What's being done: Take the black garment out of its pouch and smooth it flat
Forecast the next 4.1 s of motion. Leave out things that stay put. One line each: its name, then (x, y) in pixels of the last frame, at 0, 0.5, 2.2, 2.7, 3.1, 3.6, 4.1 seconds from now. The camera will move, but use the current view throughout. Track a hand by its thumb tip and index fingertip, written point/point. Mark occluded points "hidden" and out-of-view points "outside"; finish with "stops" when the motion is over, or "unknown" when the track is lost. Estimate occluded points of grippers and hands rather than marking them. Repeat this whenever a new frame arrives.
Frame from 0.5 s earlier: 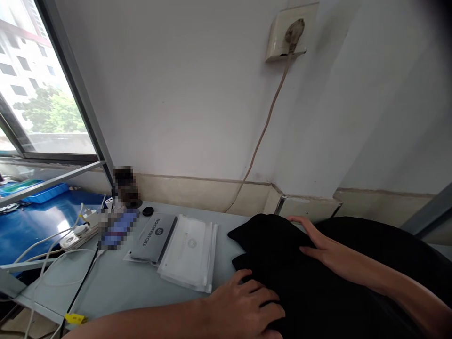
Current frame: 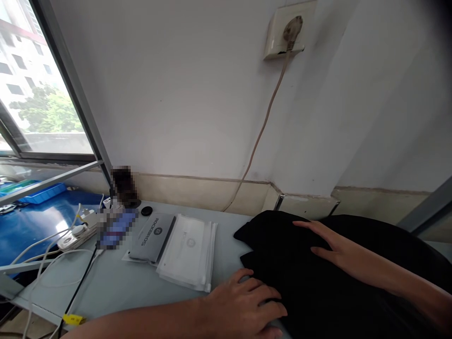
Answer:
black garment: (311, 278) hidden hidden hidden hidden (367, 264) (367, 264)
left hand: (284, 335)/(285, 313) (277, 327)/(280, 301) (281, 338)/(279, 301) (281, 338)/(275, 306) (281, 338)/(275, 307) (277, 324)/(272, 294) (197, 221)/(195, 222)

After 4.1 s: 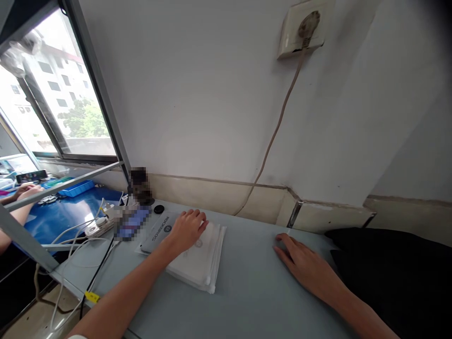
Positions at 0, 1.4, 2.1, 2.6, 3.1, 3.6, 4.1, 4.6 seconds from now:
frosted ROCKBROS pouch: (158, 234) (165, 239) (207, 233) (249, 262) (261, 253) (261, 252) (265, 267) (273, 301)
black garment: hidden hidden hidden (247, 262) (259, 253) (259, 252) (263, 267) (271, 302)
stack of empty frosted pouches: (198, 256) (198, 256) (198, 256) (198, 256) (188, 249) (178, 248) (174, 243) (175, 242)
left hand: (205, 221)/(203, 223) (182, 219)/(177, 206) (221, 208)/(216, 204) (231, 222)/(229, 215) (232, 242)/(237, 247) (211, 250)/(213, 234) (229, 242)/(230, 224) (253, 253)/(242, 259)
right hand: (277, 246)/(276, 245) (275, 246)/(275, 244) (270, 245)/(268, 249) (263, 245)/(263, 250) (278, 240)/(275, 243) (279, 239)/(279, 246) (270, 242)/(273, 253) (260, 248)/(268, 264)

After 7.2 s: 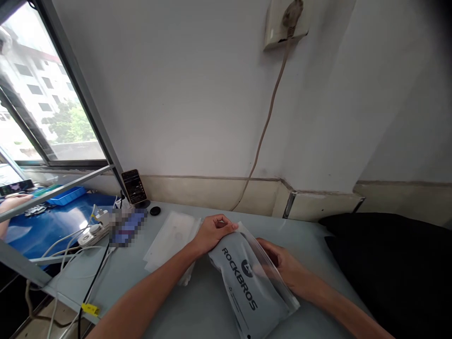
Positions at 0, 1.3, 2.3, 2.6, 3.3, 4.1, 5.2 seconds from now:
frosted ROCKBROS pouch: (251, 281) (245, 242) (205, 221) (177, 239) (176, 244) (176, 247) (176, 243)
black garment: (251, 282) (271, 233) (271, 249) (269, 254) stops
left hand: (238, 225)/(231, 231) (233, 220)/(234, 222) (198, 194)/(198, 198) (174, 210)/(172, 212) (170, 218)/(170, 218) (176, 222)/(177, 220) (166, 219)/(168, 214)
right hand: (253, 271)/(241, 251) (272, 227)/(267, 221) (272, 233)/(269, 229) (267, 235)/(265, 234) (266, 236)/(262, 235) stops

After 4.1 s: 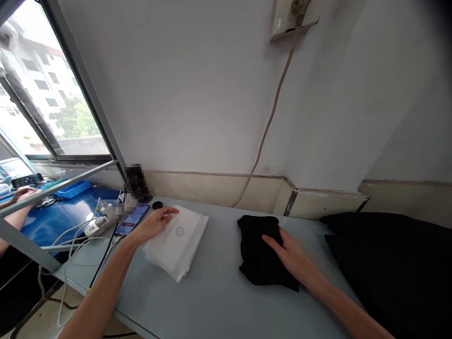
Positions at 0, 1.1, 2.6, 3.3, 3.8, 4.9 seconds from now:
frosted ROCKBROS pouch: (177, 240) (177, 236) (174, 236) (180, 239) (180, 239) (168, 232)
black garment: (265, 250) (265, 250) (264, 250) (264, 251) (264, 250) (262, 265)
left hand: (177, 216)/(178, 214) (168, 213)/(170, 209) (170, 217)/(170, 216) (193, 233)/(196, 217) (195, 238)/(196, 218) (239, 240)/(235, 217)
right hand: (263, 232)/(261, 232) (263, 232)/(260, 232) (263, 232)/(259, 230) (263, 232)/(259, 228) (263, 232)/(259, 229) (256, 246)/(249, 232)

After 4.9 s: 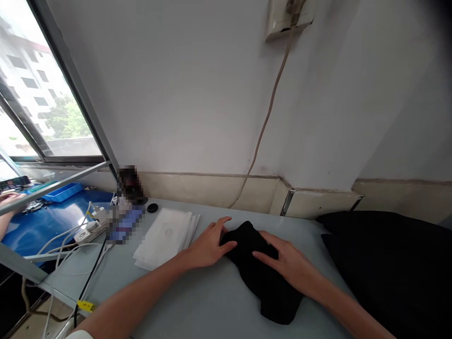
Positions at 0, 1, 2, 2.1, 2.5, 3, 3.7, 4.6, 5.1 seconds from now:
black garment: (261, 268) (234, 240) (245, 286) (246, 283) (247, 285) (238, 274) (241, 272) (249, 268) (253, 271)
left hand: (237, 243)/(232, 218) (210, 210)/(214, 223) (231, 241)/(235, 251) (226, 229)/(237, 238) (234, 256)/(231, 223) (214, 231)/(221, 225) (223, 233)/(221, 228) (228, 251)/(223, 257) (223, 257)/(231, 264)
right hand: (255, 249)/(247, 234) (249, 257)/(238, 248) (257, 238)/(262, 260) (266, 229)/(266, 246) (260, 236)/(265, 246) (249, 258)/(241, 248) (264, 229)/(266, 232) (262, 235)/(260, 238) (273, 233)/(277, 243)

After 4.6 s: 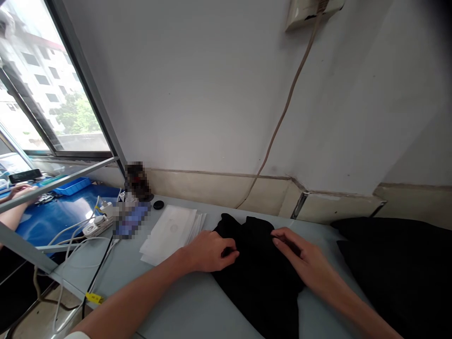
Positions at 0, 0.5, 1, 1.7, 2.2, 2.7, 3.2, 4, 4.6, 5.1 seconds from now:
black garment: (258, 271) (263, 274) (260, 280) (251, 284) (250, 280) (247, 278) (256, 274) (264, 283) (258, 279) (257, 282)
left hand: (236, 253)/(231, 257) (231, 258)/(240, 266) (255, 288)/(261, 265) (237, 240)/(238, 226) (240, 241)/(244, 224) (242, 234)/(240, 219) (223, 215)/(225, 208) (254, 299)/(255, 241) (250, 271)/(249, 238) (251, 280)/(247, 236)
right hand: (273, 238)/(270, 240) (285, 236)/(289, 247) (283, 232)/(279, 231) (271, 249)/(261, 235) (279, 236)/(278, 241) (278, 234)/(280, 236) (293, 232)/(293, 226) (266, 254)/(261, 231) (264, 256)/(260, 232) (261, 262)/(268, 230)

